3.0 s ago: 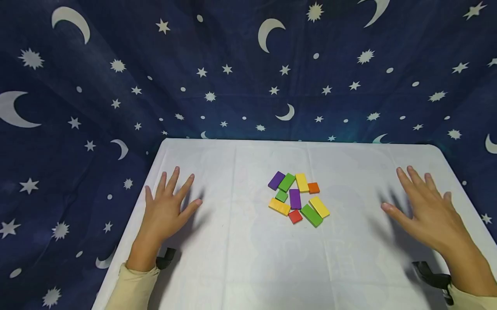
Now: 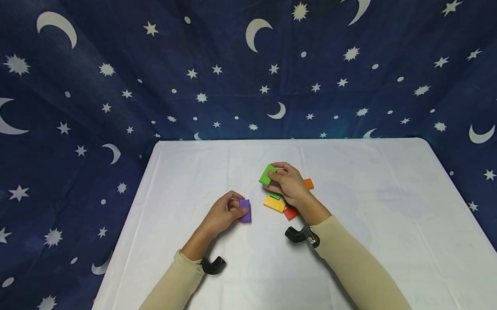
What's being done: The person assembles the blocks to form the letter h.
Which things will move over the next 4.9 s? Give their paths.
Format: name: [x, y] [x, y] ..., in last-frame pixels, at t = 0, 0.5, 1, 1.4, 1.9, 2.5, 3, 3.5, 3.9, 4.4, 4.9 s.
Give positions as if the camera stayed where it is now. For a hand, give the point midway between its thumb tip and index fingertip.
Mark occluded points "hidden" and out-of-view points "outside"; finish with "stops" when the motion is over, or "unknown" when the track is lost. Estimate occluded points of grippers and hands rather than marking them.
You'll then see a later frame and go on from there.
green rectangular block: [268, 175] [247, 187] [250, 191] [248, 193] [247, 194] stops
right hand: [270, 169] [249, 181] [250, 186] [250, 188] [248, 190] [250, 194] [250, 195] [248, 198] [249, 198] [248, 197] [262, 184]

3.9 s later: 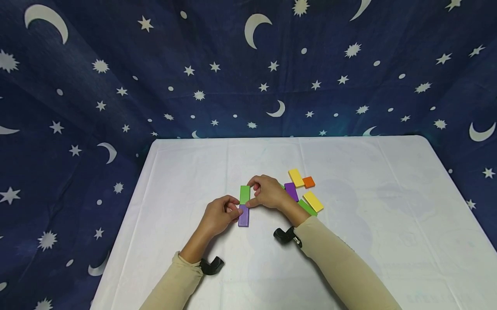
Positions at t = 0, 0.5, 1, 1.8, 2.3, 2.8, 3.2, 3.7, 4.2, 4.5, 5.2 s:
golden yellow rectangular block: [278, 205] [278, 205] [278, 205] [282, 203] [281, 203] [280, 202] [279, 202] [274, 190] [262, 173] [254, 171] [247, 174]
right hand: [248, 197] [247, 196] [262, 183] [283, 201] [282, 203] [281, 204] [278, 202] [271, 186] [263, 168] [257, 167] [250, 170]

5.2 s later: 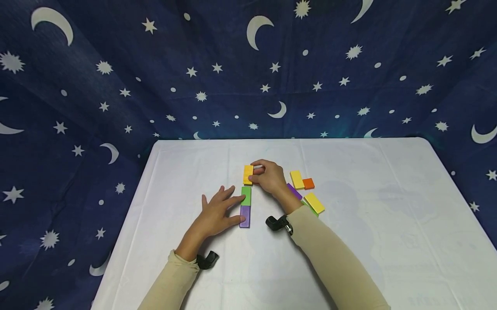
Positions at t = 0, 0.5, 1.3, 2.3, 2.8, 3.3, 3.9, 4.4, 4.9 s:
right hand: [251, 171] [252, 174] [253, 176] [252, 178] [252, 178] [252, 177] [251, 177] [255, 170] [282, 162]

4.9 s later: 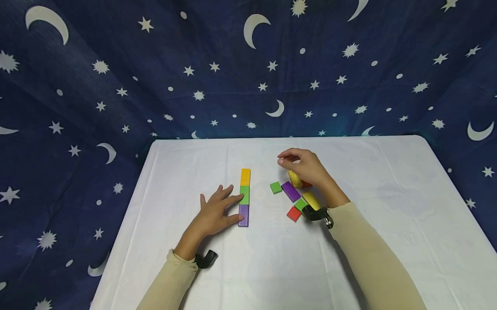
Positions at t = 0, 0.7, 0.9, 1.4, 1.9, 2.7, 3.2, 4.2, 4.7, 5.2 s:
pale yellow rectangular block: [295, 178] [295, 178] [295, 177] [295, 178] [296, 176] [292, 171] [280, 161] [257, 159] [251, 159] [250, 159]
right hand: [280, 161] [296, 173] [296, 175] [296, 177] [298, 176] [294, 167] [283, 157] [261, 156] [255, 156] [253, 157]

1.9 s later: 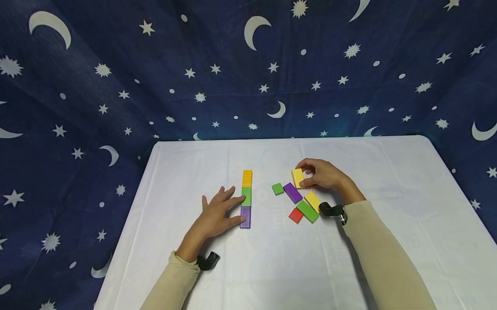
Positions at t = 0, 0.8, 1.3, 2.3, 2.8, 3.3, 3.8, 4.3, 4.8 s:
pale yellow rectangular block: [298, 177] [294, 172] [282, 163] [258, 160] [253, 161] [251, 161] stops
right hand: [300, 177] [296, 168] [285, 158] [262, 157] [256, 158] stops

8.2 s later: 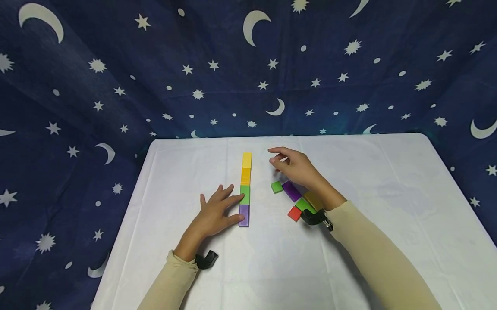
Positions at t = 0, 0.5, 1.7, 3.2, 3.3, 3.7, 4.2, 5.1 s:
purple rectangular block: [291, 191] [291, 191] [291, 191] [282, 200] [281, 203] [279, 209] [278, 214] [277, 216]
right hand: [270, 156] [282, 171] [292, 190] [283, 196] [283, 199] [282, 205] [280, 210] [279, 213]

